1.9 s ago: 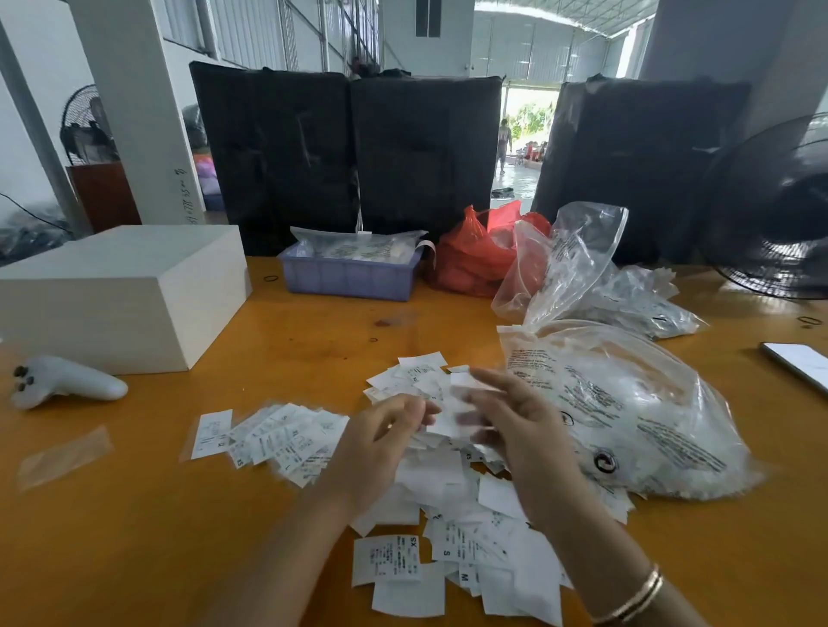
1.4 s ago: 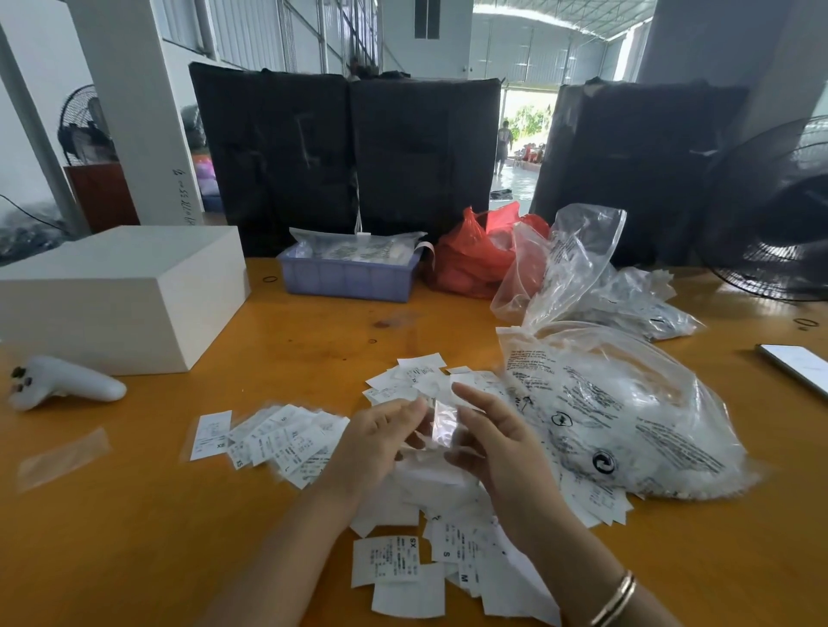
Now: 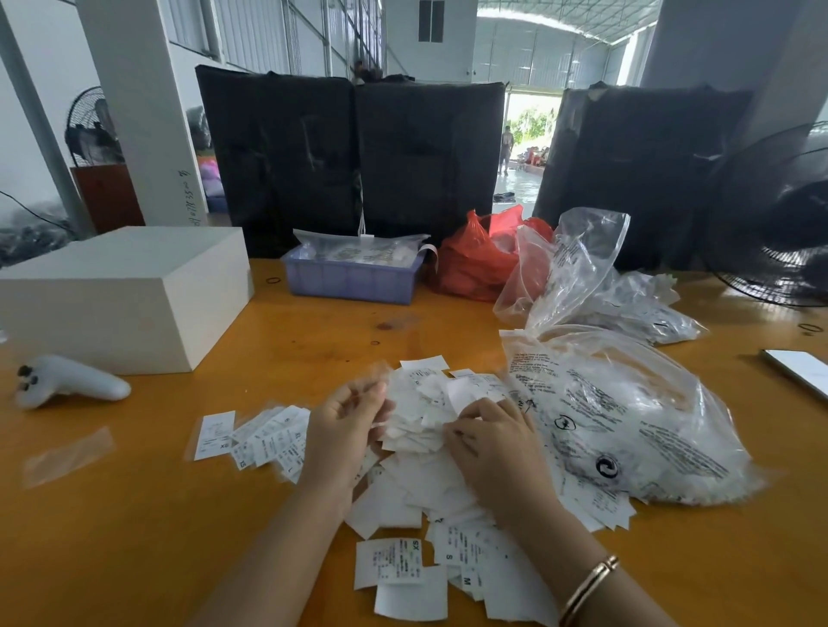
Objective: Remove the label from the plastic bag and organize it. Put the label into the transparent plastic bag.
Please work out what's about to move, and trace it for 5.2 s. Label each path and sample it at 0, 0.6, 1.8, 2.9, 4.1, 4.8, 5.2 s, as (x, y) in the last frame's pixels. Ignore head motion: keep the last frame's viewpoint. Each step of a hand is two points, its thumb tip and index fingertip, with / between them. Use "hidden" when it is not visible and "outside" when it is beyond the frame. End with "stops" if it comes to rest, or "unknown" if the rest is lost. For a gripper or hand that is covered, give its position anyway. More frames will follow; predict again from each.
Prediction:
small clear plastic bag: (371, 385) (439, 421) (441, 421) (436, 416) (428, 427) (328, 414) hidden
white printed label: hidden (478, 393) (480, 390) (480, 396) (430, 427) (327, 415) hidden
left hand: (378, 384)/(383, 381) (445, 436)/(439, 433) (446, 433)/(442, 430) (438, 416)/(439, 424) (438, 415)/(435, 406) (347, 399)/(343, 389) (352, 394)/(342, 380)
right hand: (445, 420)/(444, 421) (477, 398)/(482, 395) (482, 394)/(485, 397) (480, 398)/(480, 399) (446, 425)/(444, 419) (586, 380)/(572, 354) (601, 400)/(587, 370)

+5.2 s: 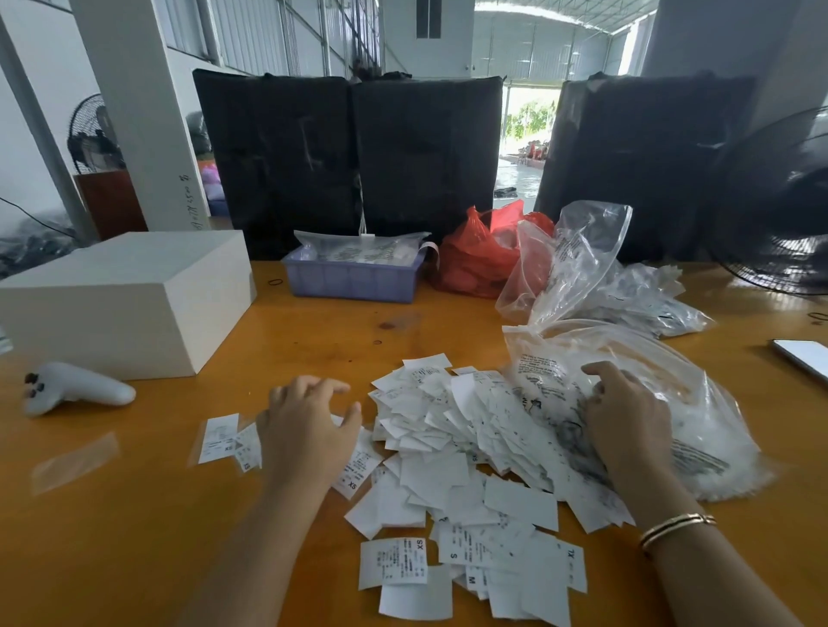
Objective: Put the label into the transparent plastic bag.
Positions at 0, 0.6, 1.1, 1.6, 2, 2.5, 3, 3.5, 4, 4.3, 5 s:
small clear plastic bag: hidden (458, 403) (445, 423) (398, 411) (403, 410) (432, 408) (434, 413) (430, 409) (430, 411) stops
white printed label: hidden hidden hidden hidden (500, 400) (484, 394) (466, 412) (481, 399) (460, 413) (472, 408) (471, 419)
left hand: (354, 395)/(344, 381) (433, 404)/(453, 405) (449, 418)/(460, 432) (398, 402)/(410, 398) (400, 395)/(406, 396) (431, 412)/(424, 398) (436, 411)/(434, 399) (431, 408)/(429, 403) (436, 411)/(436, 395) (436, 410)/(434, 394) (427, 411)/(431, 403)
right hand: (605, 396)/(590, 366) (468, 404)/(458, 395) (449, 411)/(419, 404) (462, 407)/(472, 397) (481, 381)/(473, 394) (477, 406)/(479, 383) (463, 414)/(461, 406) (480, 397)/(474, 399) (457, 415)/(454, 416) (466, 406)/(463, 411) (462, 415)/(457, 419)

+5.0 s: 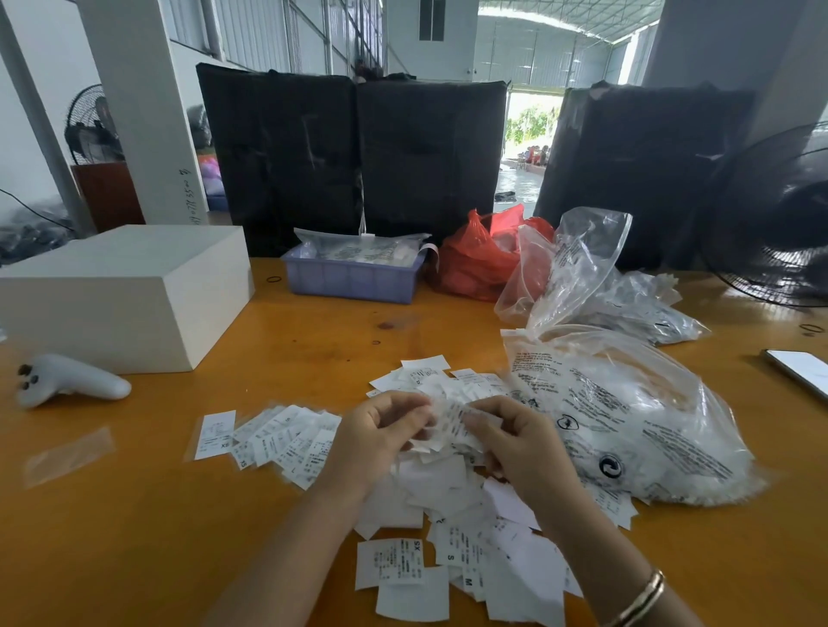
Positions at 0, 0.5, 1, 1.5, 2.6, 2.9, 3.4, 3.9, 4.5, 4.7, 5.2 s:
white printed label: (471, 420) (474, 407) (473, 408) (474, 405) (469, 407) (462, 410) (444, 438) (468, 406) (458, 417) (448, 429) (432, 416)
left hand: (427, 411)/(431, 404) (422, 395)/(427, 398) (420, 391)/(433, 395) (420, 389)/(434, 396) (425, 396)/(433, 391) (425, 398)/(435, 393) (440, 410)/(445, 409) (425, 398)/(429, 398) (432, 402)/(431, 391) stops
right hand: (462, 416)/(457, 420) (473, 401)/(466, 403) (472, 400)/(466, 404) (474, 399)/(469, 401) (473, 403)/(474, 397) (467, 405)/(466, 400) (443, 423)/(440, 427) (469, 404)/(473, 393) (456, 416)/(462, 404) (446, 426)/(451, 418) (452, 422)/(454, 417)

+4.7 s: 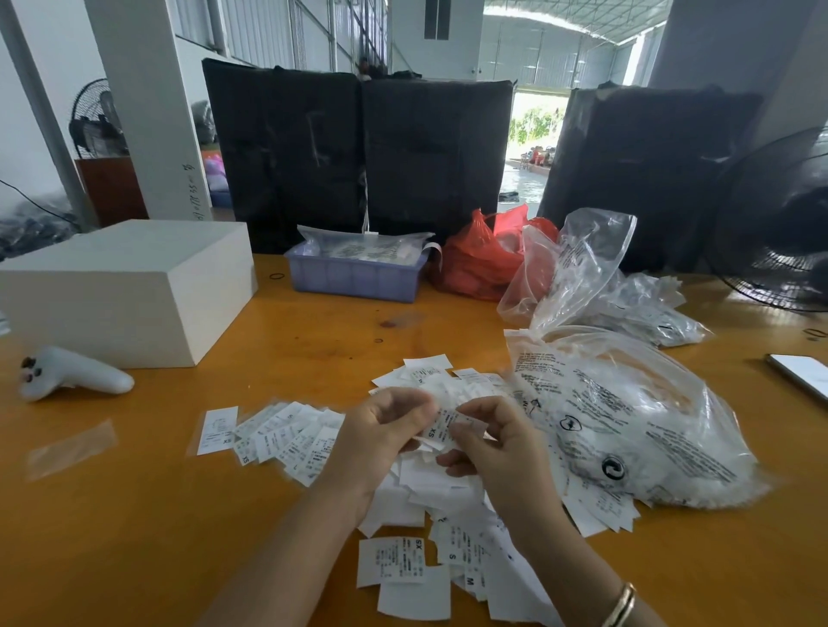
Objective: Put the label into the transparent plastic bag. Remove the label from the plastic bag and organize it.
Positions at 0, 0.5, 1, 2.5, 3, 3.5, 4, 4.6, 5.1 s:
small clear plastic bag: (428, 419) (429, 416) (418, 420) (299, 431) stops
white printed label: (452, 428) (436, 415) (414, 419) (302, 431) stops
small clear plastic bag: hidden hidden hidden hidden (510, 387) (446, 420) (440, 421) (374, 384) (391, 393)
left hand: (440, 404)/(438, 394) (439, 406)/(438, 404) (446, 412)/(443, 402) (399, 424)/(406, 415) (453, 414)/(449, 395) (430, 419)/(435, 424) (428, 403)/(434, 406) (384, 379)/(391, 389) (397, 388)/(403, 399)
right hand: (450, 425)/(455, 417) (456, 421)/(457, 416) (446, 425)/(437, 419) (597, 407)/(584, 377) (504, 390)/(498, 373) (450, 420)/(451, 393) (454, 416)/(449, 419) (439, 438)/(430, 421) (476, 399)/(468, 411)

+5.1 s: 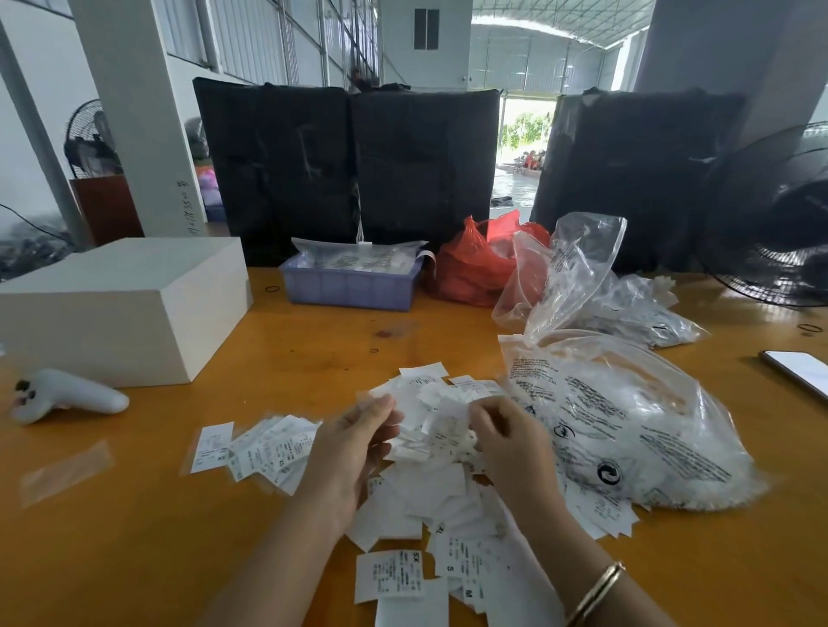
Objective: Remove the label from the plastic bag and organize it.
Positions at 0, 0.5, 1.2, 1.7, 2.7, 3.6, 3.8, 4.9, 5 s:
small clear plastic bag: (384, 405) (415, 415) (409, 418) (402, 421) (399, 420) (426, 430) (420, 431) (232, 435) (232, 435)
white printed label: (459, 418) (476, 412) (461, 418) (459, 427) (451, 441) (431, 432) (417, 431) (232, 435) (232, 435)
left hand: (391, 400)/(398, 410) (417, 407)/(424, 417) (409, 405)/(419, 416) (408, 405)/(415, 413) (422, 412)/(417, 405) (436, 426)/(433, 414) (438, 425)/(435, 413) (367, 421)/(347, 384) (371, 421)/(352, 385)
right hand: (470, 408)/(463, 420) (468, 416)/(472, 411) (454, 422)/(458, 425) (454, 433)/(452, 433) (449, 444)/(447, 446) (453, 427)/(458, 435) (448, 429)/(443, 441) (593, 418)/(576, 386) (592, 417)/(577, 387)

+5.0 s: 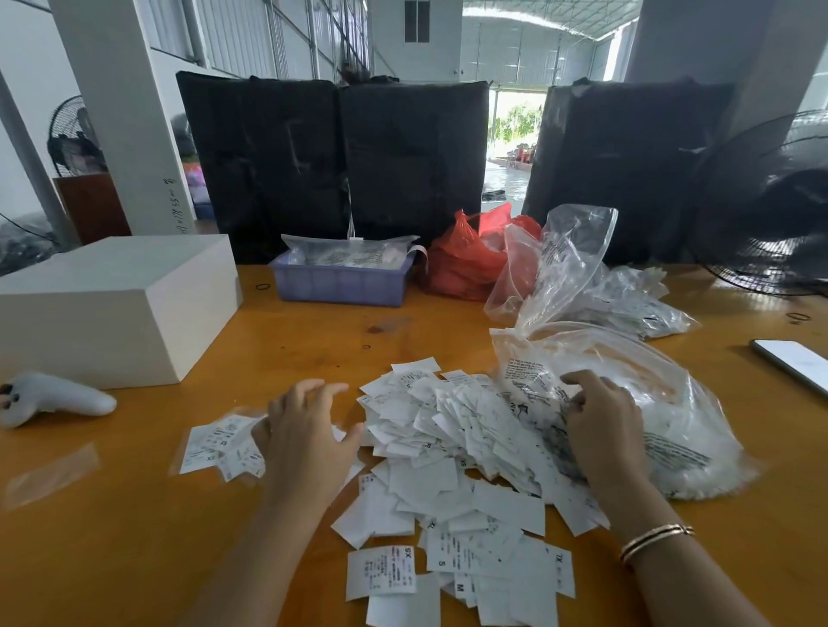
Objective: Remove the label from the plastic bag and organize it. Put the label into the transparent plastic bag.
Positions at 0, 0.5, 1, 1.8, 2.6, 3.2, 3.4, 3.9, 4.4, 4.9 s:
small clear plastic bag: hidden (455, 415) (427, 429) (385, 411) (384, 415) (390, 411) (390, 414) (408, 417) (415, 417) (417, 417)
white printed label: hidden hidden hidden hidden hidden hidden hidden (486, 393) (466, 398) (467, 398)
left hand: (362, 417)/(343, 382) (420, 411)/(441, 405) (414, 424)/(412, 424) (384, 396)/(393, 409) (382, 410)/(382, 400) (390, 411)/(389, 401) (389, 411)/(382, 398) (408, 426)/(411, 401) (433, 433)/(431, 390) (425, 427)/(431, 392)
right hand: (583, 408)/(568, 379) (473, 408)/(473, 379) (438, 418)/(433, 414) (459, 423)/(458, 411) (457, 445)/(462, 451) (430, 435)/(419, 432) (433, 468)/(435, 471) (477, 394)/(481, 400) (455, 402)/(455, 436) (453, 407)/(464, 435)

